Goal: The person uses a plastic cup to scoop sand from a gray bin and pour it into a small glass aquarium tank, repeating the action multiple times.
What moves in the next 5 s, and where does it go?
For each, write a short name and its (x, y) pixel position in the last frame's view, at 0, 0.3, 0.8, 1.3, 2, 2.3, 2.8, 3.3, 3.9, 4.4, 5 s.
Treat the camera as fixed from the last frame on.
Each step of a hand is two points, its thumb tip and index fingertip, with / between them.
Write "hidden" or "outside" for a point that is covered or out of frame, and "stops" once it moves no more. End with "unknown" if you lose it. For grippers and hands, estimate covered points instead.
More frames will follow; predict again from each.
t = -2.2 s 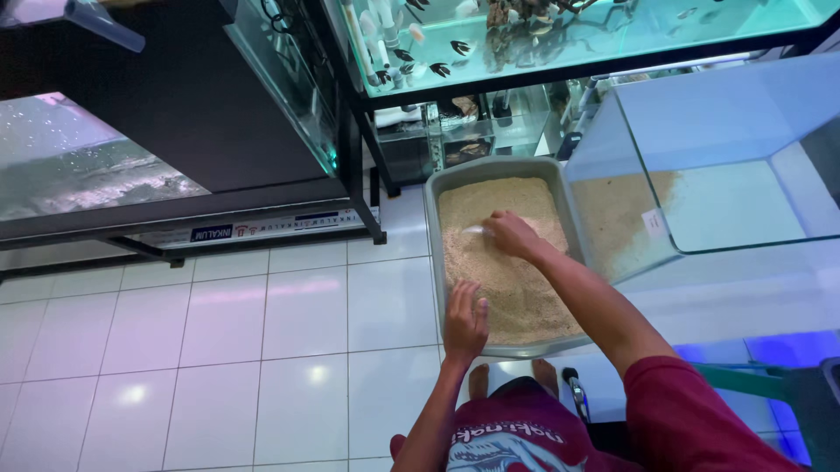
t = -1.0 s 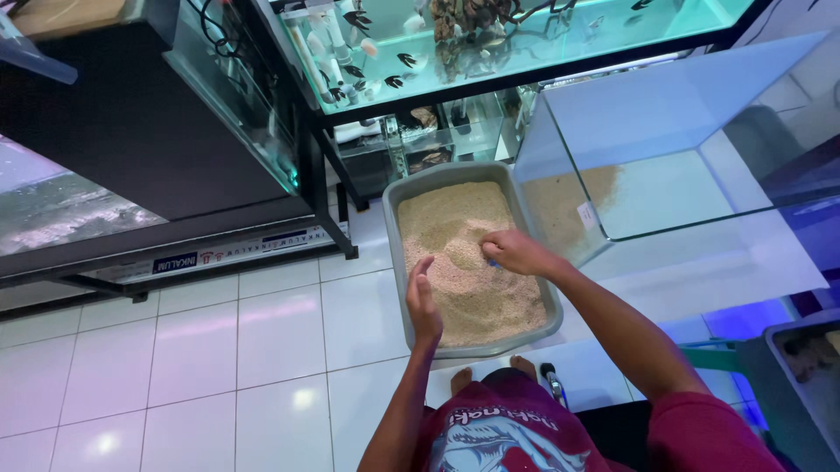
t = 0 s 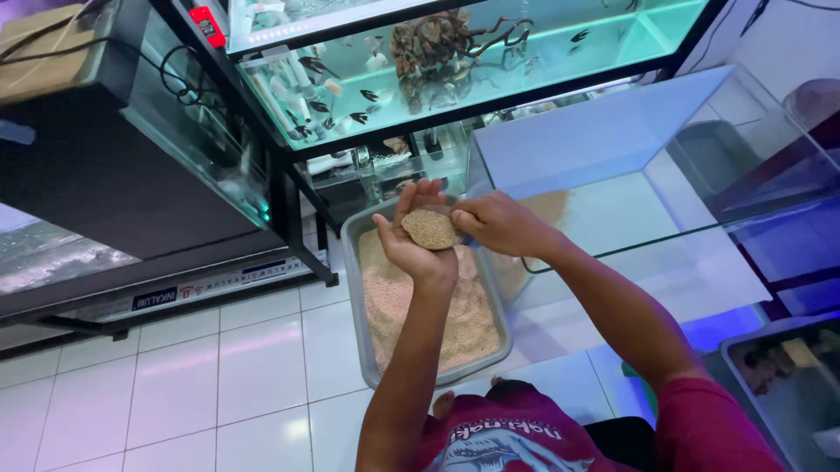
clear plastic scoop with blue handle: (434, 229) (494, 194) (549, 167) (522, 220) (520, 197) (527, 241) (541, 243) (554, 248) (542, 256) (533, 262) (534, 257)
left hand: (373, 216)/(412, 184) (433, 170)/(474, 157) (496, 129)/(536, 133) (502, 133)/(524, 144) (507, 131)/(530, 139) (512, 132)/(534, 143) (520, 127)/(540, 141) (521, 127)/(539, 141) (518, 133)/(534, 145) (520, 134)/(537, 146) (524, 134)/(543, 148)
right hand: (458, 205)/(443, 203) (515, 173)/(502, 178) (573, 183)/(562, 158) (547, 224)/(535, 209) (534, 207)/(529, 188) (548, 242)/(533, 229) (565, 241)/(541, 230) (577, 244)/(547, 234) (568, 252)/(541, 245) (557, 258)/(532, 249) (562, 256)/(538, 247)

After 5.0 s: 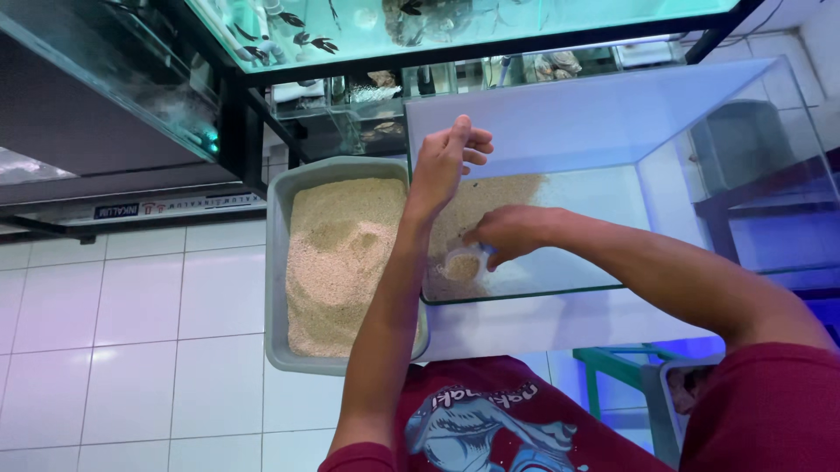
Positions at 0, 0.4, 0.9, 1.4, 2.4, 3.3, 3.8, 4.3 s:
clear plastic scoop with blue handle: (465, 262) (498, 226) (505, 229) (522, 207) (549, 159) (520, 155) (475, 202) (327, 271)
left hand: (464, 118)/(491, 138) (491, 143)/(503, 161) (498, 155)/(506, 172) (500, 162)/(509, 178) (501, 166)/(506, 158) (490, 150)/(493, 142) (438, 142)/(475, 134) (250, 270)/(270, 247)
right hand: (495, 268)/(473, 251) (527, 231)/(506, 211) (532, 233)/(513, 210) (547, 215)/(534, 188) (561, 176)/(562, 149) (542, 157)/(522, 138) (479, 227)/(486, 182) (348, 294)/(343, 260)

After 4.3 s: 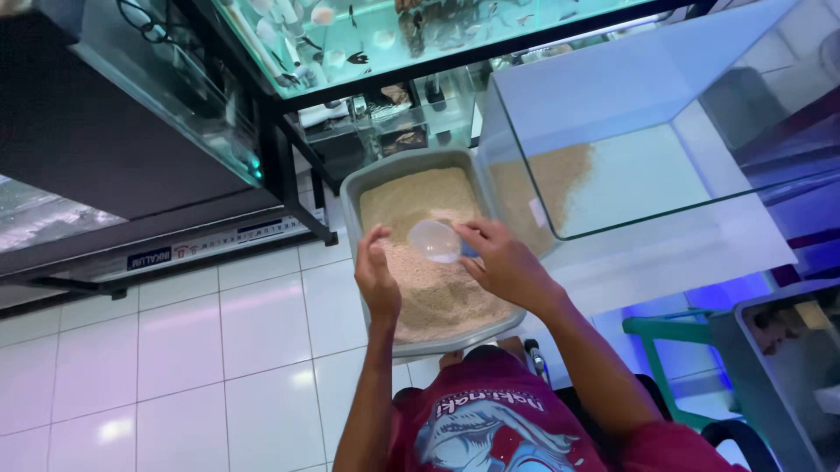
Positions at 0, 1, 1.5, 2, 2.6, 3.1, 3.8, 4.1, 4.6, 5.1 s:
clear plastic scoop with blue handle: (438, 241) (432, 290) (435, 276) (510, 199) (644, 111) (607, 123) (640, 111) (642, 116) (627, 151) (617, 150)
left hand: (374, 245)/(382, 226) (406, 303)/(405, 289) (370, 275)/(390, 253) (441, 172)/(476, 148) (597, 66)/(614, 70) (619, 102)/(605, 106) (590, 111)/(580, 137) (586, 113)/(578, 140) stops
right hand: (461, 260)/(453, 227) (444, 301)/(442, 281) (451, 288)/(444, 261) (542, 218)/(533, 189) (674, 118)/(664, 102) (627, 125)/(623, 119) (662, 111)/(664, 114) (664, 116)/(666, 118) (651, 142)/(649, 143) (639, 144)/(641, 146)

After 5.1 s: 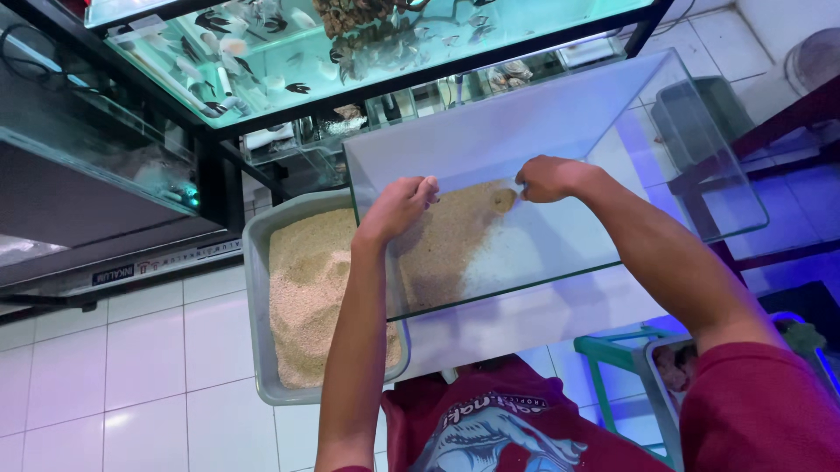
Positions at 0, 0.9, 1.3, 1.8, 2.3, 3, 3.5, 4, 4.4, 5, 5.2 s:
clear plastic scoop with blue handle: (504, 198) (490, 195) (514, 179) (520, 176) (498, 182) (367, 271) (316, 286) (338, 284) (330, 316) (276, 314) (273, 291)
left hand: (435, 180)/(437, 206) (434, 178)/(438, 198) (437, 181)/(440, 201) (437, 183)/(440, 201) (432, 177)/(437, 174) (319, 215)/(368, 220) (263, 332)/(273, 319) (291, 356)/(291, 343) (286, 357)/(285, 345) (194, 330)/(232, 297) (204, 283)/(246, 255)
right hand: (522, 195)/(530, 193) (508, 193)/(518, 189) (532, 188)/(543, 181) (536, 187)/(537, 177) (511, 187)/(509, 169) (387, 286)/(372, 249) (343, 298)/(322, 279) (356, 289)/(344, 276) (333, 318)/(334, 313) (297, 325)/(291, 302) (297, 308)/(294, 282)

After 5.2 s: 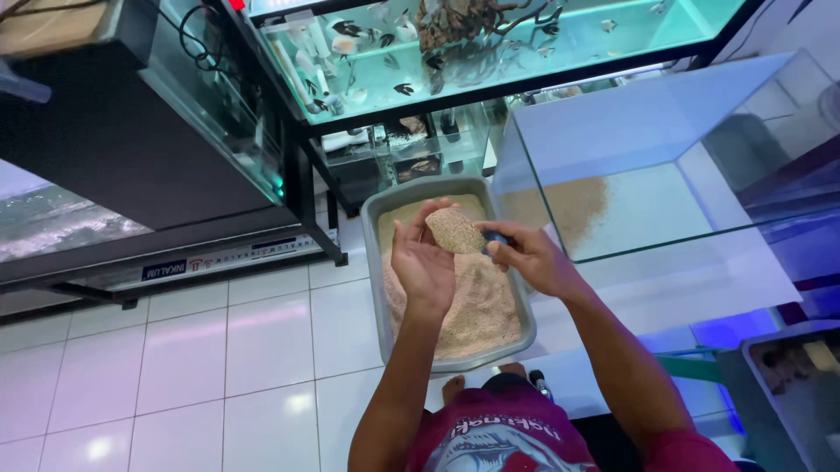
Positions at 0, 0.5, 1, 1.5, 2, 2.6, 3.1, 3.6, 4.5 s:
clear plastic scoop with blue handle: (461, 231) (594, 141) (612, 156) (571, 204) (552, 187) (573, 165) (585, 176) (593, 182) (604, 160)
left hand: (395, 220)/(430, 200) (524, 117)/(563, 109) (584, 123)/(578, 133) (575, 117)/(571, 122) (566, 112)/(559, 113) (571, 118)/(565, 123) (574, 119)/(568, 127) (577, 125)/(570, 132) (584, 146)/(579, 152)
right hand: (490, 244)/(478, 225) (628, 150)/(613, 132) (637, 153)/(628, 149) (592, 200)/(586, 197) (576, 190)/(568, 181) (599, 164)/(590, 158) (610, 173)/(603, 173) (619, 175)/(611, 176) (632, 159)/(628, 158)

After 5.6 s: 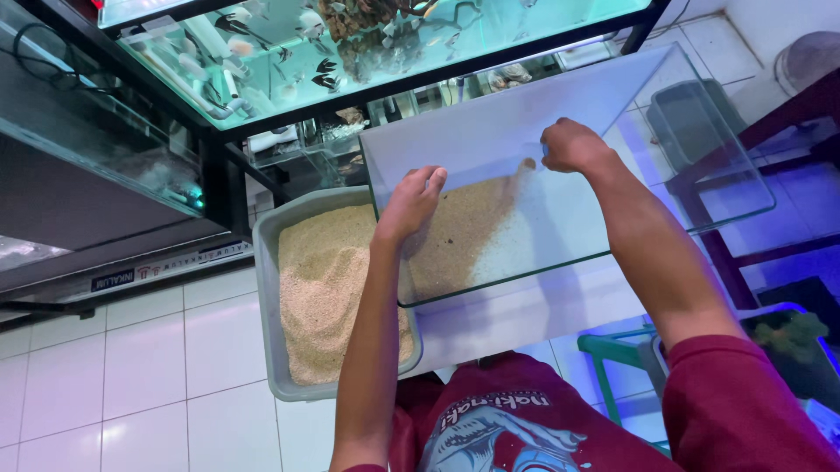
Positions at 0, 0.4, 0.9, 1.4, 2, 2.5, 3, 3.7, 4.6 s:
clear plastic scoop with blue handle: (529, 156) (530, 147) (473, 183) (351, 282) (367, 285) (353, 323) (335, 325) (338, 242) (442, 243)
left hand: (442, 171)/(448, 171) (443, 172)/(447, 170) (430, 154)/(441, 145) (310, 253)/(351, 238) (269, 347)/(275, 329) (280, 351)/(289, 330) (226, 349)/(258, 319) (286, 222)/(312, 193) (386, 140)/(413, 140)
right hand: (546, 162)/(548, 150) (540, 157)/(537, 138) (498, 183)/(497, 164) (379, 301)/(371, 271) (374, 307)/(374, 281) (359, 330)/(360, 312) (355, 326)/(350, 313) (375, 254)/(363, 235) (458, 232)/(461, 240)

